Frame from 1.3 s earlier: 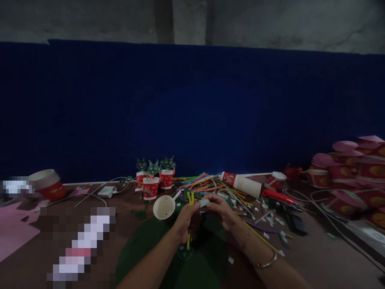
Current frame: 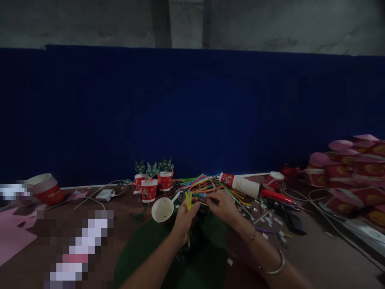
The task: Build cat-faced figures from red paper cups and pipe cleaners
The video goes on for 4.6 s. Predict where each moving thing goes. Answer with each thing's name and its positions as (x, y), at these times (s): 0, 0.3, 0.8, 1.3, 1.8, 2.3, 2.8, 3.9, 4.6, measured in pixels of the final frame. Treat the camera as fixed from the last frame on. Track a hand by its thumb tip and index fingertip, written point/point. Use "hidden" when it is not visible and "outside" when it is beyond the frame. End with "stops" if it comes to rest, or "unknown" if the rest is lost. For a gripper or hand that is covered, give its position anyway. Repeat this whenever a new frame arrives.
yellow pipe cleaners bundled with a clear straw: (189, 217) (194, 219) (197, 230) (195, 229) (197, 226) (195, 228) (192, 220) (197, 217) (198, 214)
left hand: (198, 202)/(197, 201) (201, 204)/(205, 208) (208, 210)/(214, 217) (207, 209)/(208, 217) (206, 207)/(206, 217) (204, 206)/(204, 215) (199, 202)/(201, 210) (203, 209)/(204, 209) (203, 206)/(208, 214)
right hand: (208, 200)/(204, 201) (204, 197)/(205, 190) (204, 200)/(204, 190) (203, 202)/(203, 190) (204, 198)/(205, 190) (205, 205)/(200, 196) (207, 196)/(204, 197) (201, 202)/(203, 208) (201, 203)/(200, 203)

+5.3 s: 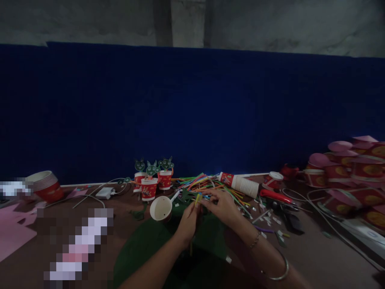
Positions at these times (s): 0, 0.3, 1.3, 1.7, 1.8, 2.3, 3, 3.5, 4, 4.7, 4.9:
yellow pipe cleaners bundled with a clear straw: (195, 218) (193, 218) (197, 233) (195, 234) (195, 234) (191, 225) (192, 221) (195, 232) (195, 233) (194, 227) (192, 228)
small roll of clear tape: (206, 198) (206, 200) (204, 205) (203, 200) (203, 200) (204, 202) (208, 203) (206, 207) (205, 207) (203, 200) (203, 202)
left hand: (201, 201)/(201, 212) (198, 201)/(200, 208) (212, 221)/(207, 230) (214, 220)/(208, 231) (213, 220)/(208, 230) (203, 204)/(201, 214) (201, 202)/(200, 212) (212, 218)/(206, 228) (214, 222)/(212, 231) (211, 215)/(212, 220) (207, 207)/(208, 214)
right hand: (202, 200)/(201, 195) (204, 202)/(200, 195) (208, 205)/(201, 197) (207, 200)/(200, 192) (207, 200)/(200, 192) (204, 204)/(200, 194) (210, 208)/(202, 198) (213, 215)/(200, 201) (205, 205)/(199, 194) stops

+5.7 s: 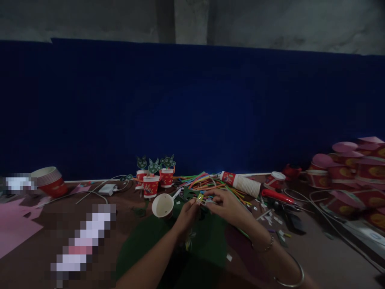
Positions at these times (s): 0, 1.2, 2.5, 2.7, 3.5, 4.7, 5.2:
yellow pipe cleaners bundled with a clear straw: (194, 217) (190, 216) (186, 207) stops
small roll of clear tape: (207, 204) (205, 204) hidden hidden (206, 214) (206, 214) (203, 207)
dark-handled scissors: hidden hidden (227, 202) (219, 206) (219, 206) (219, 208) (217, 204)
left hand: (202, 200)/(199, 208) (199, 196)/(196, 203) (194, 201)/(199, 197) (197, 203)/(203, 200) (200, 206)/(205, 202) (199, 208)/(205, 202) (197, 203)/(201, 199)
right hand: (207, 204)/(203, 196) (210, 207)/(203, 197) (238, 211)/(227, 204) (234, 213)/(221, 206) (230, 212)/(218, 206) (231, 213)/(220, 208) (228, 210)/(220, 205)

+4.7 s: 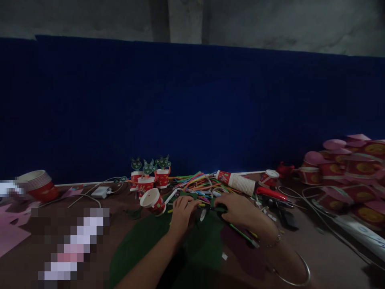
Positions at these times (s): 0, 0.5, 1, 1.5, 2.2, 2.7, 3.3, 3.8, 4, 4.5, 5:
yellow pipe cleaners bundled with a clear straw: (183, 208) (183, 206) (182, 201) (186, 213) (180, 226) (182, 229) (188, 232) (181, 238) (179, 240) (186, 235) (192, 225)
small roll of clear tape: (201, 214) (198, 208) hidden hidden (191, 204) stops
dark-handled scissors: (214, 208) (212, 204) (207, 194) (197, 208) (201, 201) (204, 197) hidden hidden hidden hidden hidden
left hand: (195, 209)/(201, 203) (192, 204)/(197, 199) (183, 197)/(184, 195) (186, 196)/(186, 192) (179, 206)/(177, 211) (183, 210)/(180, 214) (187, 213)/(184, 218) (187, 216)/(188, 225) (187, 220)/(187, 228) (187, 212)/(184, 219) (191, 223)/(194, 218)
right hand: (227, 212)/(215, 208) (223, 210)/(215, 204) (214, 202)/(210, 191) (199, 212)/(197, 205) (201, 206)/(201, 202) (200, 201)/(198, 200) (186, 209)/(187, 208) (187, 216)/(187, 216) (189, 220)/(188, 218) (186, 212)/(187, 215) (193, 202)/(192, 206)

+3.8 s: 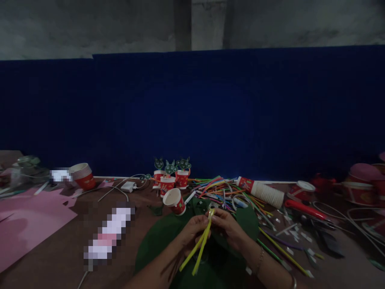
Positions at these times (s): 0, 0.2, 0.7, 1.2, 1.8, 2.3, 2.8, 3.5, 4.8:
yellow pipe cleaners bundled with a clear straw: (203, 239) (201, 240) (207, 236) (214, 228) (210, 222) (205, 220) (206, 216) (214, 217) (222, 213)
left hand: (209, 218)/(210, 227) (209, 222)/(209, 230) (208, 214)/(204, 220) (213, 225)/(216, 221) (206, 212)/(208, 218) (200, 207)/(203, 209) (202, 208)/(203, 215) (207, 211)/(207, 211) unknown
right hand: (210, 218)/(208, 218) (211, 222)/(210, 221) (208, 214)/(208, 217) (214, 205)/(213, 209) (209, 216)/(205, 210) (208, 224)/(203, 220) (212, 211)/(206, 210) (217, 203)/(211, 209) (220, 200)/(218, 206)

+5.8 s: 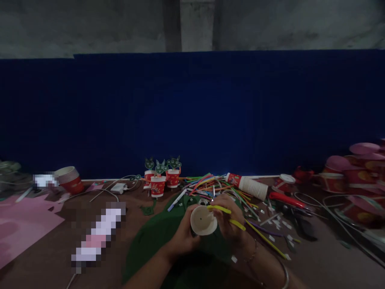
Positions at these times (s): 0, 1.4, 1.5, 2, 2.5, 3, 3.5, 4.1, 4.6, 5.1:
yellow pipe cleaners bundled with a clear straw: (221, 215) (215, 217) (216, 217) (214, 217) (215, 213) (216, 218) (211, 220) (209, 215) (214, 202) (212, 197)
red paper cup with a pierced bottom: (203, 221) (202, 221) (202, 221) (201, 221) (204, 222) (202, 221) (200, 222) (199, 219) (200, 213) (201, 215)
right hand: (216, 210)/(211, 208) (207, 215)/(202, 213) (207, 214)/(202, 212) (205, 215)/(200, 213) (207, 210)/(203, 210) (208, 214)/(203, 214) (204, 217)/(199, 215) (202, 215)/(196, 211) (206, 200)/(205, 201) (209, 194)/(203, 200)

